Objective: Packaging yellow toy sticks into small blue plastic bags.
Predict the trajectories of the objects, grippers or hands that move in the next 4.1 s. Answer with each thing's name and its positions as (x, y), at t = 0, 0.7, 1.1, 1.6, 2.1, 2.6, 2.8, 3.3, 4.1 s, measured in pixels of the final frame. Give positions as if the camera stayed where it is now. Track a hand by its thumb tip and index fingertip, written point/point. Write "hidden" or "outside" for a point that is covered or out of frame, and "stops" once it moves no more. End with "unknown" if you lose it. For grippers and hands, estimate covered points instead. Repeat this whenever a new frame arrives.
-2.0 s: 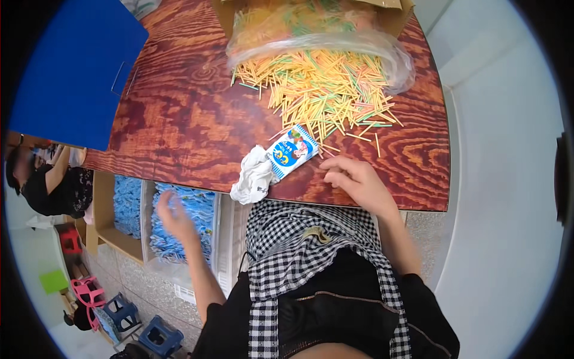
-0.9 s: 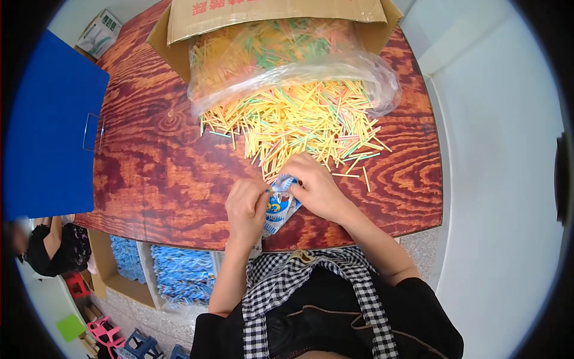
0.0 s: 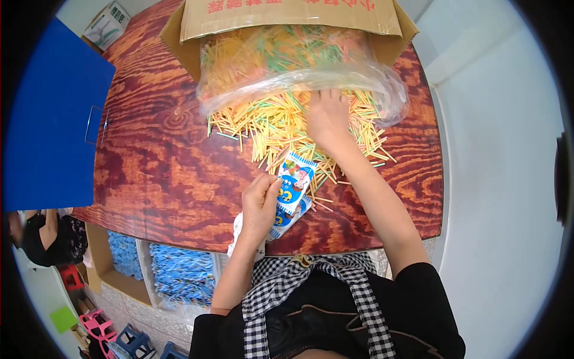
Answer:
small blue and white printed bag: (294, 180) (279, 179) (274, 165) (323, 137) (279, 144) (283, 143) (290, 141) (292, 161) (338, 209)
bunch of yellow toy sticks: hidden hidden (330, 121) (313, 185) (322, 144) (343, 133) (322, 143) (325, 167) (328, 181)
left hand: (276, 182)/(276, 184) (265, 182)/(270, 186) (260, 167)/(269, 169) (297, 130)/(306, 136) (276, 149)/(287, 138) (280, 149)/(291, 143) (288, 147)/(297, 142) (287, 164)/(299, 156) (319, 200)/(317, 201)
right hand: (313, 107)/(315, 98) (319, 126)/(325, 118) (320, 118)/(331, 119) (301, 164)/(300, 169) (309, 144)/(307, 148) (327, 129)/(324, 134) (308, 140)/(308, 139) (312, 164)/(307, 159) (312, 175)/(315, 171)

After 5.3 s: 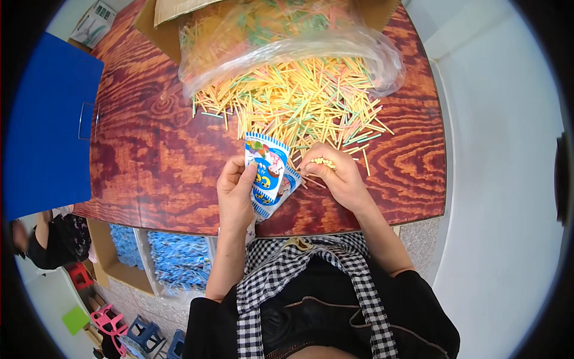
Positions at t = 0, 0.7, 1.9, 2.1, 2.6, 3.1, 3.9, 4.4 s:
small blue and white printed bag: (265, 168) (256, 169) (285, 176) (298, 175) (296, 171) (298, 173) (283, 159) (262, 171)
bunch of yellow toy sticks: (323, 163) (321, 164) (346, 133) (320, 134) (320, 139) (329, 142) (287, 139) hidden
left hand: (251, 163)/(255, 159) (243, 169)/(250, 174) (266, 176)/(269, 170) (280, 175)/(285, 170) (281, 172)/(286, 168) (281, 176)/(284, 169) (269, 164)/(273, 155) (268, 173)/(269, 157)
right hand: (308, 166)/(305, 168) (306, 166)/(304, 168) (326, 135)/(317, 142) (332, 107)/(313, 123) (318, 127)/(305, 137) (339, 122)/(324, 123) (292, 147)/(281, 128) (291, 171)/(277, 162)

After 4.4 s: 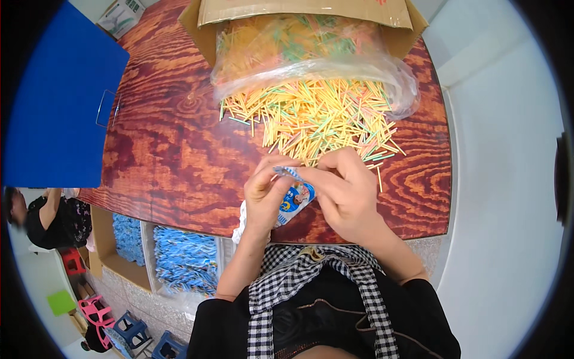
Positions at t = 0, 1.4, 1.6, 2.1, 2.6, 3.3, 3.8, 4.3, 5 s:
small blue and white printed bag: (289, 175) (236, 124) (236, 124) (236, 124) (237, 121) (242, 105) (247, 103) stops
small blue and white printed bag: (294, 197) (294, 197) (294, 197) (295, 182) (298, 177) (298, 177) (298, 177) (292, 175) (343, 207)
bunch of yellow and green toy sticks: hidden hidden hidden hidden (349, 125) (335, 147) (380, 118) (372, 121) (354, 142)
left hand: (293, 178)/(295, 163) (279, 181)/(271, 167) (287, 189)/(278, 177) (278, 178)/(273, 178) (237, 134)/(233, 125) (239, 105)/(236, 103) (277, 168)/(272, 161) (277, 173)/(275, 173) (330, 200)/(340, 188)
right hand: (316, 176)/(306, 167) (395, 169)/(388, 142) (380, 145)/(370, 122) (359, 125)/(355, 116) (339, 133)/(338, 136) (326, 139)/(319, 145) (376, 114)/(370, 116) (369, 118)/(363, 121) (319, 207)/(318, 211)

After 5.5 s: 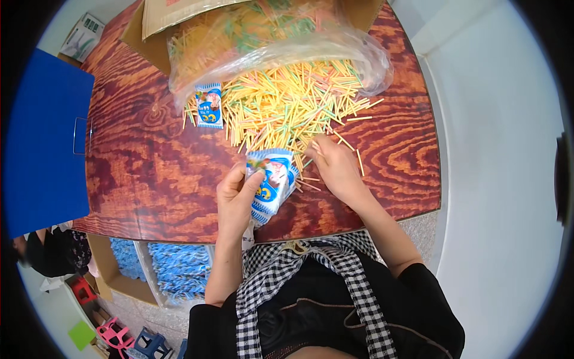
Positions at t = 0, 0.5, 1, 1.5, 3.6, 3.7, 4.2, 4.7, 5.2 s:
small blue and white printed bag: (268, 182) (278, 185) (274, 193) (251, 169) (256, 192) (258, 192) (259, 191) (261, 190) (264, 190)
small blue and white printed bag: hidden hidden (294, 184) (316, 171) stops
bunch of yellow and green toy sticks: (315, 146) (307, 143) (310, 146) (292, 130) (303, 170) (305, 169) stops
left hand: (262, 173)/(264, 167) (268, 182)/(267, 180) (260, 198)/(256, 195) (249, 159)/(262, 141) (253, 187)/(252, 190) (249, 185)/(251, 191) (251, 186)/(252, 187) stops
right hand: (305, 153)/(310, 155) (312, 145)/(316, 141) (301, 147)/(301, 146) (276, 134)/(274, 129) (288, 174)/(286, 174) (290, 174)/(290, 174) stops

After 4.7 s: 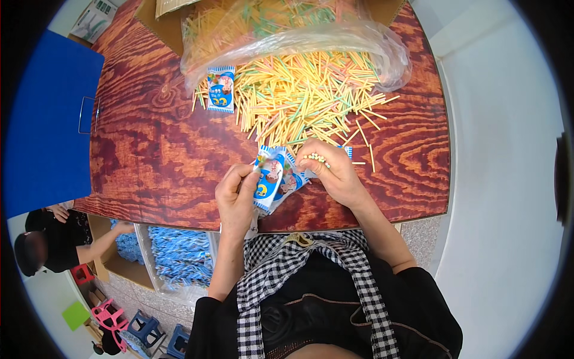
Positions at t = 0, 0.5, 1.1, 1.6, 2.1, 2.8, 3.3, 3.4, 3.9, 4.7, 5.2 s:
small blue and white printed bag: (269, 178) (272, 178) (290, 174) (310, 185) (309, 183) (310, 179) (307, 178) (304, 175) (276, 164) (210, 97) (212, 94)
bunch of yellow and green toy sticks: (317, 159) (319, 161) (360, 131) (362, 134) (353, 138) (349, 154) (331, 152) (323, 150) hidden hidden hidden
left hand: (254, 174)/(258, 173) (257, 176)/(260, 173) (275, 174)/(276, 170) (296, 183)/(298, 178) (296, 181)/(300, 173) (298, 178)/(302, 170) (297, 176)/(298, 167) (292, 173)/(293, 165) (267, 169)/(258, 159) (202, 93)/(204, 92) (320, 172)/(321, 153)
right hand: (301, 161)/(300, 163) (302, 162)/(302, 165) (363, 132)/(370, 131) (362, 135)/(353, 129) (354, 121)/(343, 120) (367, 133)/(346, 140) (330, 146)/(311, 146) (320, 147)/(299, 142) (293, 162)/(288, 145) (308, 173)/(305, 167) (336, 163)/(341, 154)

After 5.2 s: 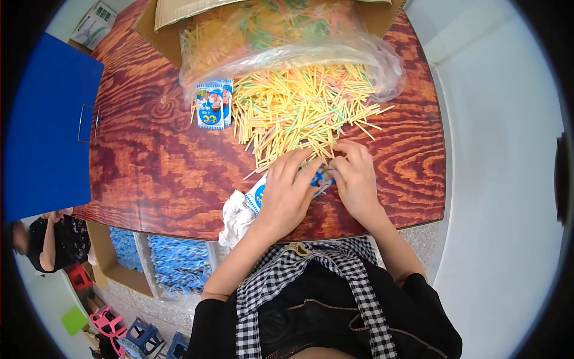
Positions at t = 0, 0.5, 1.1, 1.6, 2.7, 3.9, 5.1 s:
small blue and white printed bag: (321, 179) (299, 201) (292, 193) (292, 193) (298, 177) (280, 153) (257, 182)
bunch of yellow and green toy sticks: hidden hidden hidden hidden (326, 151) (313, 173) (327, 158)
left hand: (315, 183)/(317, 164) (295, 199)/(290, 201) (279, 197)/(281, 196) (267, 195)/(266, 194) (290, 169)/(296, 169) (278, 148)/(299, 133) (276, 196)/(286, 176)
right hand: (332, 173)/(336, 164) (306, 185)/(314, 183) (323, 187)/(306, 154) (303, 159)/(286, 136) (312, 143)/(304, 149) (292, 171)/(292, 163) (312, 152)/(305, 163)

